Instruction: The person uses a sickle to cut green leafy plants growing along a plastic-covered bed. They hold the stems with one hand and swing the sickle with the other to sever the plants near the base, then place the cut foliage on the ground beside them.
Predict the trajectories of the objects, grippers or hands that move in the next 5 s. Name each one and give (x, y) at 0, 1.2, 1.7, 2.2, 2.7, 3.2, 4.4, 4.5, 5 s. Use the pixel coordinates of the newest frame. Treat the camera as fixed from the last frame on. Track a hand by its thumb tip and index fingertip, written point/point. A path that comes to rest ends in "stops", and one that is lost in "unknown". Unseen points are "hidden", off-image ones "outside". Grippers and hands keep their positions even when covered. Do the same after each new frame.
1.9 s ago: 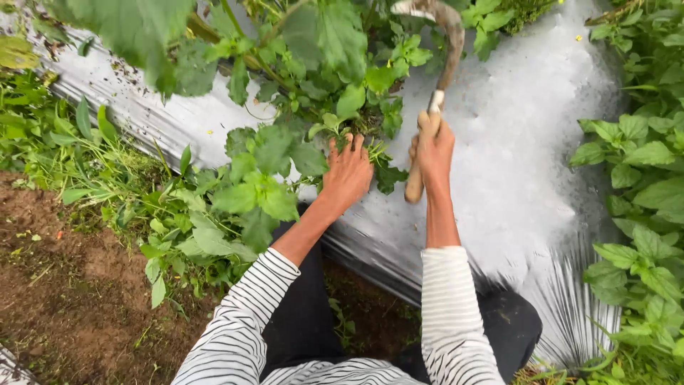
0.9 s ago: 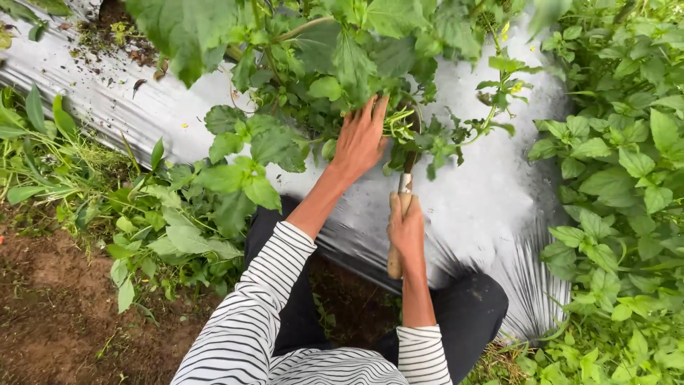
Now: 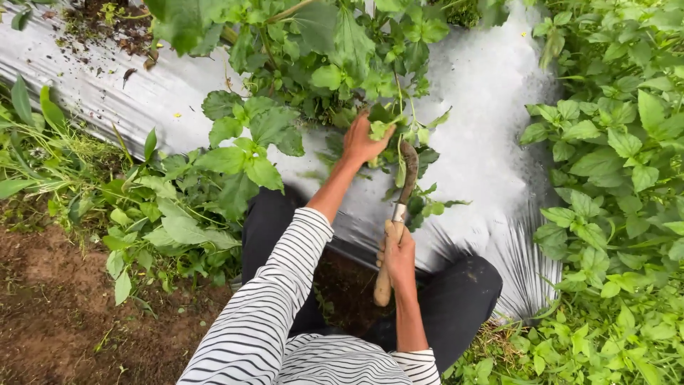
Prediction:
sickle with wooden handle: (402, 203) (478, 162) (435, 244) (449, 257) (382, 198) (402, 260) (235, 288) (227, 293) (218, 293)
bunch of leafy stems: (379, 139) (357, 206) (391, 219) (386, 244) (345, 267) (356, 292) (145, 328) (132, 330) (130, 323)
left hand: (388, 133)/(381, 118) (364, 201)/(361, 178) (400, 202)/(400, 197) (395, 223)/(372, 217) (355, 254)/(342, 239) (353, 298)/(346, 269) (132, 335)/(145, 320) (122, 335)/(136, 321) (126, 324)/(140, 312)
right hand: (389, 224)/(385, 235) (457, 187)/(469, 201) (431, 285)/(420, 267) (426, 278)/(417, 285) (380, 229)/(385, 234) (399, 277)/(403, 299) (259, 313)/(267, 311) (244, 313)/(252, 311) (237, 308)/(240, 307)

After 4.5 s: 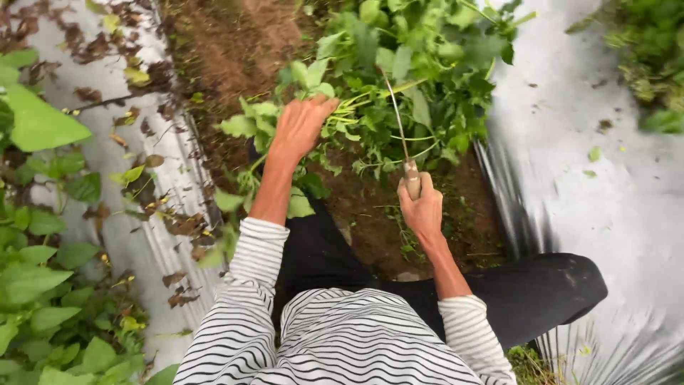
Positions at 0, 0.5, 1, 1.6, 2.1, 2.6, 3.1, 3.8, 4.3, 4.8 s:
sickle with wooden handle: (407, 155) (387, 147) (391, 150) (484, 180) (510, 184) (612, 210) outside (592, 149) outside (672, 121)
bunch of leafy stems: (321, 112) (310, 106) (309, 111) (355, 95) (390, 76) stops
long leafy stalk: hidden hidden hidden hidden outside outside outside (530, 26) (526, 167) (523, 168)
left hand: (318, 109)/(333, 108) (311, 103)/(325, 104) (302, 107)/(321, 106) (385, 109)/(415, 88) (398, 142)/(419, 109) (448, 158)/(450, 139) (542, 172)/(555, 154) (546, 88)/(547, 68) (565, 161)/(577, 156) (549, 164)/(561, 153)
right hand: (403, 182)/(411, 187) (391, 172)/(393, 174) (397, 184)/(400, 192) (446, 198)/(442, 206) (472, 204)/(469, 211) (563, 223)/(554, 232) (650, 182)/(641, 205) (557, 175)/(551, 188) (666, 187)/(616, 195) (657, 130)/(623, 154)

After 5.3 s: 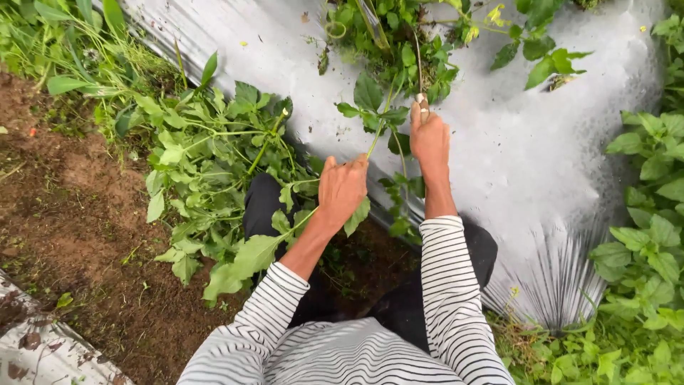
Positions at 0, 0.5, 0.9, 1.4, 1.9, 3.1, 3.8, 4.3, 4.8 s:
sickle with wooden handle: (421, 94) (428, 177) (290, 191) (274, 178) (299, 204) (459, 201) (533, 84) (507, 159) (482, 107)
long leafy stalk: (326, 198) (285, 195) (187, 186) (182, 181) (177, 187) (207, 143) stops
small leafy sprig: (543, 56) (543, 56) (543, 56) (543, 56) (543, 56) (543, 56) (543, 56) (517, 54) (418, 138)
left hand: (360, 168)/(361, 162) (306, 182)/(307, 176) (222, 168)/(223, 156) (173, 182)/(180, 181) (196, 186)/(197, 184) (391, 182)/(389, 161) (446, 115)/(443, 113) (443, 80)/(464, 53) (403, 116)/(415, 105)
right hand: (415, 108)/(416, 133) (408, 195)/(413, 216) (299, 212)/(310, 223) (281, 204)/(291, 206) (297, 217)/(306, 231) (430, 218)/(426, 222) (501, 112)/(504, 120) (482, 181)/(485, 190) (460, 124)/(459, 139)

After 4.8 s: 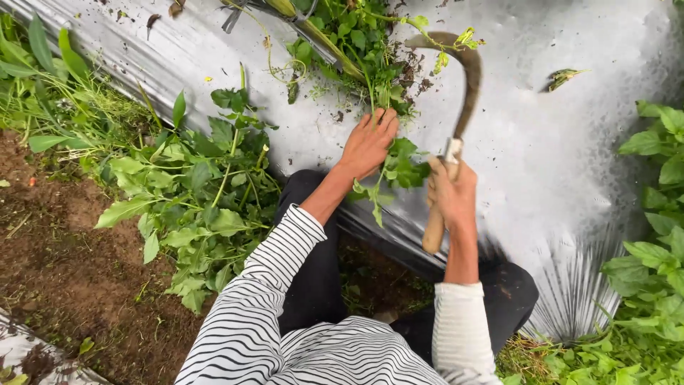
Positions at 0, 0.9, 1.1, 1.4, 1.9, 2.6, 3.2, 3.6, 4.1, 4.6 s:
sickle with wooden handle: (457, 135) (443, 140) (436, 156) (442, 153) (460, 159) (427, 90) (421, 104) (414, 85) (407, 126) (460, 124)
small leafy sprig: (395, 166) (384, 197) (350, 179) (324, 176) (354, 177) stops
clump of small weeds and grass: hidden hidden hidden hidden (376, 74) (378, 88) (377, 80) (377, 85) (384, 82) (381, 89)
left hand: (382, 134)/(394, 121) (356, 172)/(356, 182) (327, 164)/(320, 156) (297, 164)/(302, 129) (421, 83)/(397, 95) (371, 94)/(371, 90) (372, 96)/(373, 108) (371, 102)/(372, 112) (371, 97)/(367, 114) (386, 106)/(379, 115)
right hand: (435, 154)/(436, 172) (427, 157)/(420, 176) (431, 163)/(412, 190) (437, 162)/(416, 188) (439, 177)/(429, 187) (420, 107)/(430, 124) (411, 120)/(403, 142) (411, 96)/(398, 120) (406, 140)/(395, 163) (447, 143)/(434, 162)

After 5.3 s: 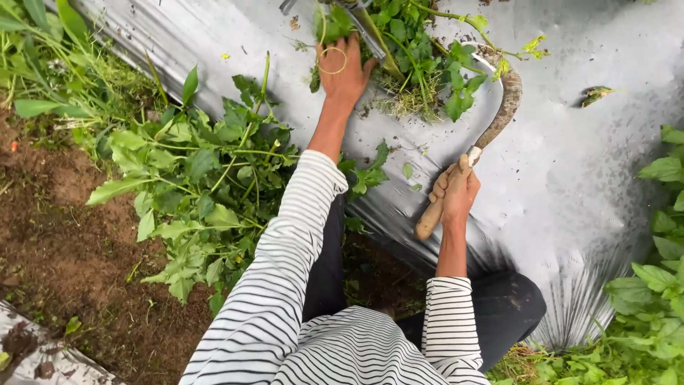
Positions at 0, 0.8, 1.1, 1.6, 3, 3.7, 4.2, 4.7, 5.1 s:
clump of small weeds and grass: (406, 99) (406, 99) (406, 99) (406, 99) (406, 99) (387, 98) (400, 116) (450, 79) (448, 72)
left hand: (370, 57)/(355, 39) (361, 45)/(361, 21) (366, 49)/(374, 59) (384, 87)/(378, 84) (371, 66)/(375, 70) (396, 117)/(365, 51) (374, 109)/(399, 100) (434, 93)/(437, 53) (424, 88)/(434, 68)

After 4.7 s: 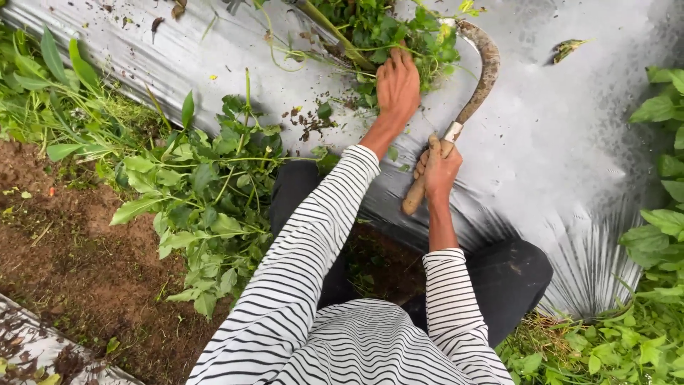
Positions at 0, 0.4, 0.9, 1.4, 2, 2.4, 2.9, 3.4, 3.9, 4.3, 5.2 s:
sickle with wooden handle: (460, 121) (459, 121) (461, 123) (463, 121) (459, 121) (462, 119) (464, 125) (391, 158) (408, 158) (435, 132) (417, 99)
clump of small weeds and grass: (417, 64) (414, 58) (400, 93) (365, 113) (388, 79) (382, 95) (333, 138) (293, 185) (302, 211) (302, 211) hidden
left hand: (408, 81)/(400, 43) (397, 78)/(402, 58) (394, 90)/(396, 87) (356, 126)/(356, 103) (392, 93)/(385, 95) (373, 109)/(367, 97) (320, 151)/(326, 132) (281, 195)/(282, 172) (321, 187)/(303, 155) (338, 134)/(335, 132) (371, 121)/(363, 95)
right hand: (433, 136)/(439, 158) (433, 136)/(437, 155) (433, 137)/(432, 154) (433, 135)/(438, 155) (434, 138)/(432, 149) (431, 134)/(436, 154) (435, 138)/(435, 157) (358, 174)/(369, 177) (376, 173)/(378, 190) (413, 146)/(406, 165) (420, 116)/(407, 141)

